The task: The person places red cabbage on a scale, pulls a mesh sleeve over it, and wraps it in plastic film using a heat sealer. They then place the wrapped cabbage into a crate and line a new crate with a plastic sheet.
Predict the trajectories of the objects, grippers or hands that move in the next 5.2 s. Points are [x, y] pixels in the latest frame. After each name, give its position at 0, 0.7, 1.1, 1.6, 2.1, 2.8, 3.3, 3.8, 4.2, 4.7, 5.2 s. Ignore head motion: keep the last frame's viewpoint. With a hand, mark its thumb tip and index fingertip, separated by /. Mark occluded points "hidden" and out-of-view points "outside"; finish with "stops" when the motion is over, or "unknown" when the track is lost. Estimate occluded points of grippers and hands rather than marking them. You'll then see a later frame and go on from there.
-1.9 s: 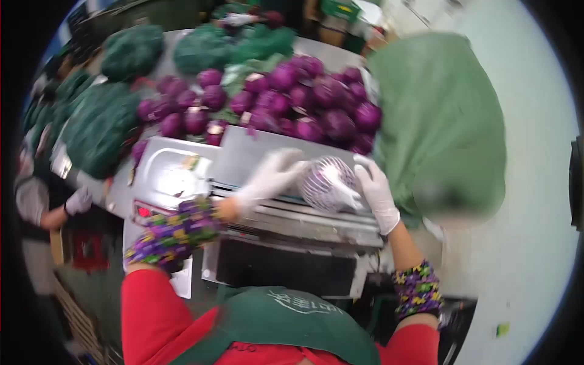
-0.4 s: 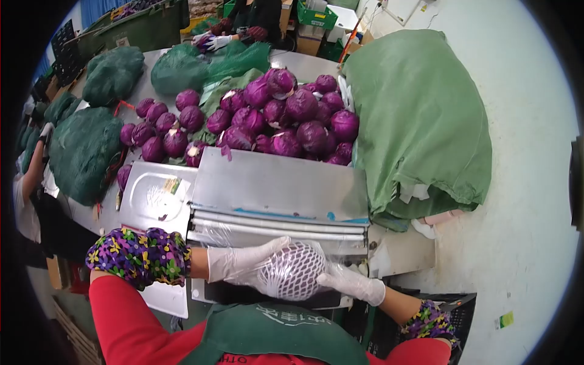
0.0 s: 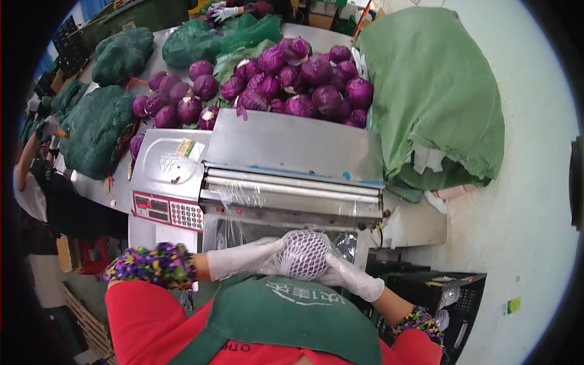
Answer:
red cabbage in white mesh sleeve: [304, 255] [315, 276] [316, 295] [296, 294] [438, 336] hidden hidden hidden hidden hidden hidden
red cabbage: [252, 101] [252, 101] [252, 101] [252, 101] [252, 101] [252, 101] [255, 92] [173, 130] [161, 139] [158, 150] [163, 148]
white foam mesh sleeve: hidden hidden hidden hidden hidden hidden hidden hidden [426, 161] [452, 182] [304, 244]
clear plastic film: [265, 224] [273, 278] [277, 180] stops
left hand: [284, 246]/[296, 248] [264, 268]/[268, 276] [310, 273]/[318, 274] [291, 252]/[314, 270] [419, 319]/[418, 303] [299, 129]/[301, 111] [268, 82]/[267, 77] [184, 142]/[176, 107] [167, 142]/[147, 123] [156, 151]/[132, 141] [232, 217]/[225, 199]
right hand: [327, 254]/[314, 246] [340, 272]/[331, 276] [331, 268]/[331, 268] [339, 280]/[338, 265] [450, 345]/[449, 333] [441, 317]/[450, 310] [448, 219]/[448, 215] [427, 162]/[427, 160] [426, 170]/[423, 165] [445, 185]/[445, 165] [269, 231]/[271, 231]

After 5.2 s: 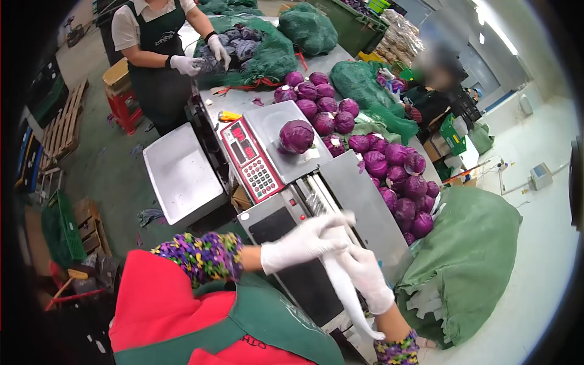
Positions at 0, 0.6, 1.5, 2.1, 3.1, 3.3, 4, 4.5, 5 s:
red cabbage: [297, 137] [297, 137] [268, 155] [377, 232] [378, 231] [378, 231] [383, 235] [318, 283] [315, 297]
white foam mesh sleeve: [345, 283] [280, 246] [268, 158] [370, 234] [377, 234] [377, 234] [383, 234] [317, 283] [313, 297]
clear plastic film: [313, 233] [313, 233] [313, 233] [313, 233] [313, 233] [315, 248] [322, 254] [298, 259] [255, 259]
left hand: [342, 227]/[345, 214] [298, 171]/[297, 173] [268, 116]/[286, 131] [385, 215]/[386, 208] [322, 197]/[341, 203] [339, 215]/[342, 219] [395, 224]/[388, 218] [333, 265]/[322, 275] [293, 232]/[291, 244]
right hand: [341, 256]/[337, 257] [309, 189]/[307, 189] [304, 143]/[298, 146] [398, 228]/[390, 219] [378, 287]/[374, 275] [373, 279]/[375, 278] [382, 252]/[393, 236] [325, 298]/[313, 294] [343, 327]/[331, 325]

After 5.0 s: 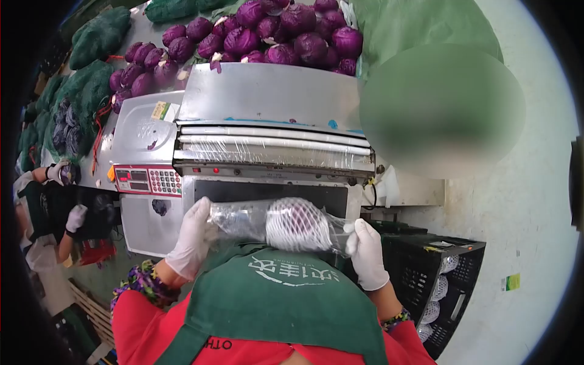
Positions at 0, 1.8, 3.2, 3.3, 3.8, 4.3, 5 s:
red cabbage: [297, 20] hidden [229, 22] [181, 52] [146, 109] [119, 144] [153, 154]
white foam mesh sleeve: hidden hidden hidden hidden [428, 127] [324, 215] [155, 140]
clear plastic film: [246, 222] hidden [278, 151] stops
left hand: [209, 203]/[219, 213] [357, 276]/[358, 269] [234, 30]/outside [187, 59]/[192, 21] [179, 104]/[162, 68] [273, 159]/[271, 156] [145, 162]/[156, 164]
right hand: [355, 224]/[341, 233] [405, 310]/[414, 301] [405, 118]/[407, 117] [407, 122]/[410, 121] [438, 124]/[448, 115] [274, 154]/[269, 128] [134, 113]/[143, 102]

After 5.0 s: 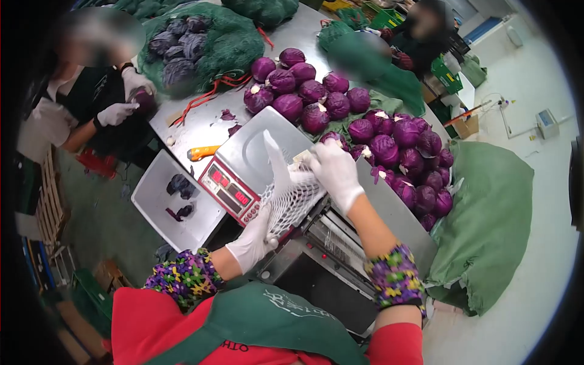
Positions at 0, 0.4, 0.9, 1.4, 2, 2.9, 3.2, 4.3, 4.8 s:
red cabbage: [285, 206] [291, 196] [331, 302] [405, 249] [397, 234] [396, 242] [348, 308] [309, 316] [290, 337]
white foam mesh sleeve: [288, 190] [305, 221] [325, 301] [396, 250] [395, 240] [397, 242] [350, 308] [309, 317] [291, 338]
clear plastic film: [358, 262] [358, 262] [358, 262] [358, 262] [358, 262] [367, 253] [344, 274] [350, 249] [350, 249]
left hand: [269, 203]/[278, 214] [263, 188]/[285, 174] [322, 257]/[347, 269] [421, 242]/[420, 232] [331, 229]/[352, 231] [416, 234]/[411, 230] [372, 284]/[360, 302] [304, 326]/[311, 322] [349, 321]/[353, 312]
right hand: [304, 160]/[314, 155] [330, 192]/[321, 195] [373, 283]/[360, 282] [424, 242]/[417, 230] [411, 292]/[408, 282] [409, 262]/[416, 231] [368, 328]/[370, 297] [324, 320]/[318, 315] [337, 322]/[327, 316]

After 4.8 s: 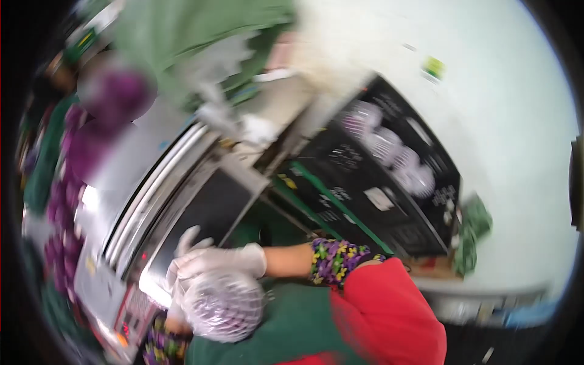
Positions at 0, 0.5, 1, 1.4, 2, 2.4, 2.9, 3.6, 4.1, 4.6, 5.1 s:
red cabbage: [224, 306] [404, 186] [352, 179] hidden hidden hidden hidden hidden hidden hidden hidden
white foam mesh sleeve: [224, 306] [406, 185] [352, 178] hidden hidden hidden hidden hidden hidden hidden hidden
red cabbage: [65, 217] [65, 217] [65, 217] [65, 217] [65, 217] [66, 242] [86, 273] stops
red cabbage: [60, 193] [60, 193] [60, 193] [60, 193] [60, 193] [60, 193] [60, 193] [60, 193] [53, 200] [91, 296] [94, 303]
left hand: [186, 254]/[189, 236] [353, 225]/[351, 199] [321, 190]/[322, 186] [142, 266]/[143, 250] [84, 247]/[68, 225] [64, 249]/[49, 239] [90, 290]/[67, 277] [52, 225]/[37, 214] [58, 213]/[43, 194] [97, 299]/[72, 293] [100, 306]/[76, 305]
right hand: [184, 271]/[178, 280] [435, 181]/[418, 159] [360, 190]/[369, 170] [336, 99]/[326, 85] [67, 202]/[66, 198] [69, 204]/[69, 201] [87, 213]/[82, 212] [77, 278]/[59, 261] [105, 175]/[92, 167] [199, 111]/[192, 104] [245, 100]/[250, 99]

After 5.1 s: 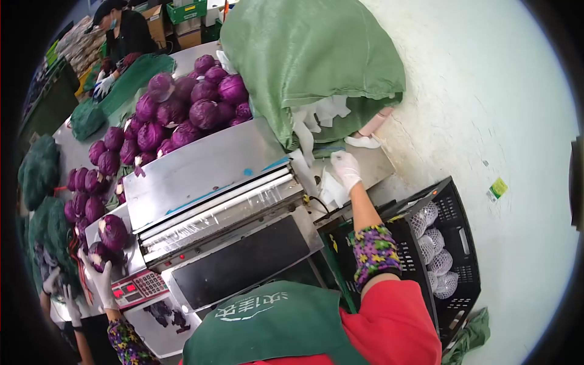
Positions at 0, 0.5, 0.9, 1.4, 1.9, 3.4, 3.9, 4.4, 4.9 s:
red cabbage: [113, 232] [113, 232] [113, 232] [113, 232] [113, 232] [223, 299] [208, 193] [207, 170] [207, 170]
red cabbage: [99, 255] [101, 258] [101, 259] [101, 259] [101, 259] [185, 318] [169, 206] [170, 187] [170, 187]
white foam mesh sleeve: hidden [327, 121] [228, 273] [174, 323] [125, 276] [201, 307] [188, 199] [187, 178] [187, 178]
left hand: [106, 264]/[80, 249] [103, 267]/[82, 269] [192, 262]/[178, 246] [129, 284]/[125, 287] [105, 287]/[106, 282] [179, 327]/[170, 301] [140, 194]/[146, 180] [141, 203]/[137, 186] [144, 235]/[150, 238]
right hand: [331, 156]/[334, 155] [327, 123]/[332, 118] [196, 261]/[195, 256] [142, 289]/[140, 278] [129, 254]/[129, 240] [222, 291]/[211, 264] [222, 195]/[205, 153] [254, 157]/[229, 152] [261, 193]/[261, 191]

